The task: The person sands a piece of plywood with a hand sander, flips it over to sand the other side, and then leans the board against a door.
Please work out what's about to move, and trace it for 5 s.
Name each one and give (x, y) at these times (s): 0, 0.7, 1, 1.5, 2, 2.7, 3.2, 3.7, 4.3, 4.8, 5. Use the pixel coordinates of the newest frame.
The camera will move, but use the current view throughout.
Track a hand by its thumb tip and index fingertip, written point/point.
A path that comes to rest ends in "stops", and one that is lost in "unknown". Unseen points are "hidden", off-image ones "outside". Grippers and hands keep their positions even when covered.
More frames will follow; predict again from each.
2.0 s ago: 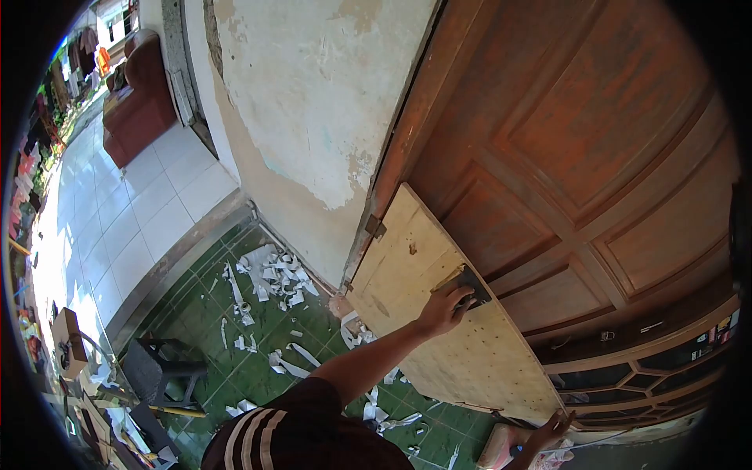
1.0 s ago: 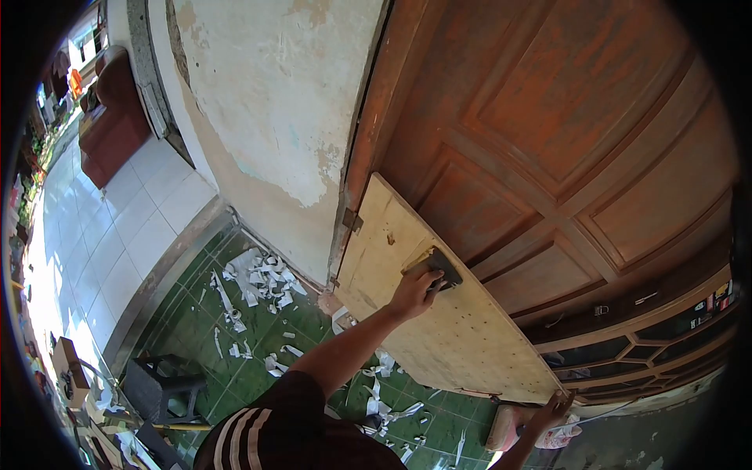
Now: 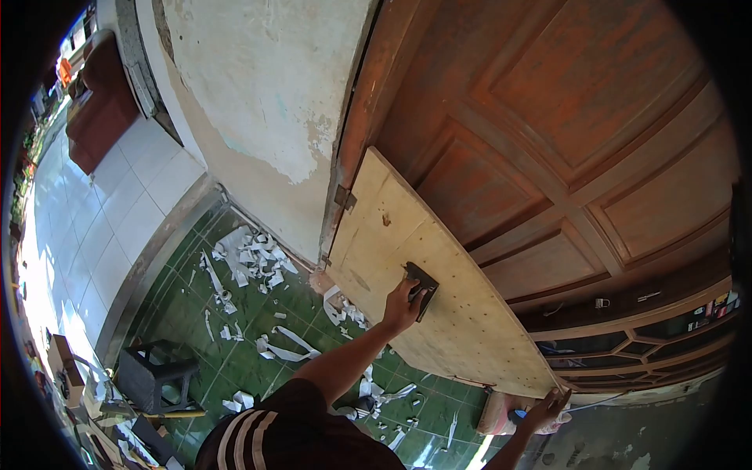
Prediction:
black hand sander: (418, 290) (436, 387) (424, 370) (477, 396) (486, 429) (456, 423) (453, 423) (460, 437) (442, 449) (468, 455) (476, 463)
left hand: (421, 288)/(415, 278) (441, 384)/(441, 370) (419, 373)/(432, 360) (471, 317)/(460, 275) (392, 215)/(370, 201) (426, 257)/(399, 237) (442, 264)/(412, 241) (456, 353)/(466, 333) (483, 388)/(501, 377) (494, 413)/(513, 398) (519, 400)/(535, 378)
right hand: (557, 393)/(571, 391) (479, 389)/(496, 378) (415, 383)/(451, 361) (466, 406)/(511, 386) (481, 435)/(522, 419) (446, 433)/(489, 412) (442, 433)/(480, 414) (454, 440)/(486, 422) (435, 453)/(466, 437) (460, 459)/(488, 443) (470, 467)/(495, 452)

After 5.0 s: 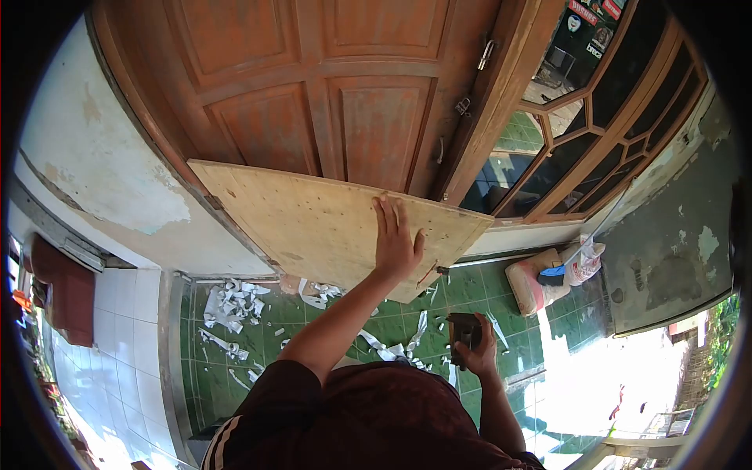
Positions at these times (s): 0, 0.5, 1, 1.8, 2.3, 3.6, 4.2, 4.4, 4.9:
black hand sander: (464, 337) (491, 352) (491, 350) (499, 353) (491, 312) outside outside outside outside
light plywood board: (338, 230) (338, 230) (338, 230) (332, 247) (298, 270) (276, 350) (246, 358) (240, 362) (245, 373)
left hand: (427, 240)/(413, 208) (475, 277)/(482, 245) (490, 282)/(508, 250) (485, 272)/(479, 245) (468, 350)/(449, 312) outside/(238, 451) outside outside outside
right hand: (459, 344)/(477, 313) (487, 360)/(502, 331) (489, 360)/(501, 331) (501, 359)/(511, 328) (513, 295)/(494, 259) outside/(347, 437) outside/(284, 447) outside/(284, 443) outside/(276, 452)

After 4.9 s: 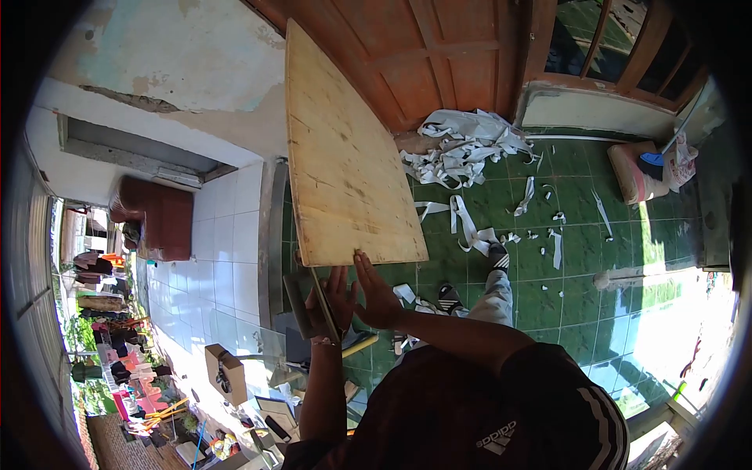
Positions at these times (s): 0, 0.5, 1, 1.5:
black hand sander: (310, 305) (345, 321) (350, 277) (353, 253)
light plywood board: (347, 170) (331, 166) (304, 168) (289, 174)
left hand: (312, 287)/(326, 275) (331, 321)/(329, 302) (346, 288)/(340, 274) (262, 273)/(252, 261)
right hand: (358, 303)/(366, 256) (360, 305)/(361, 263) (352, 289)/(349, 248) (351, 235)/(353, 222)

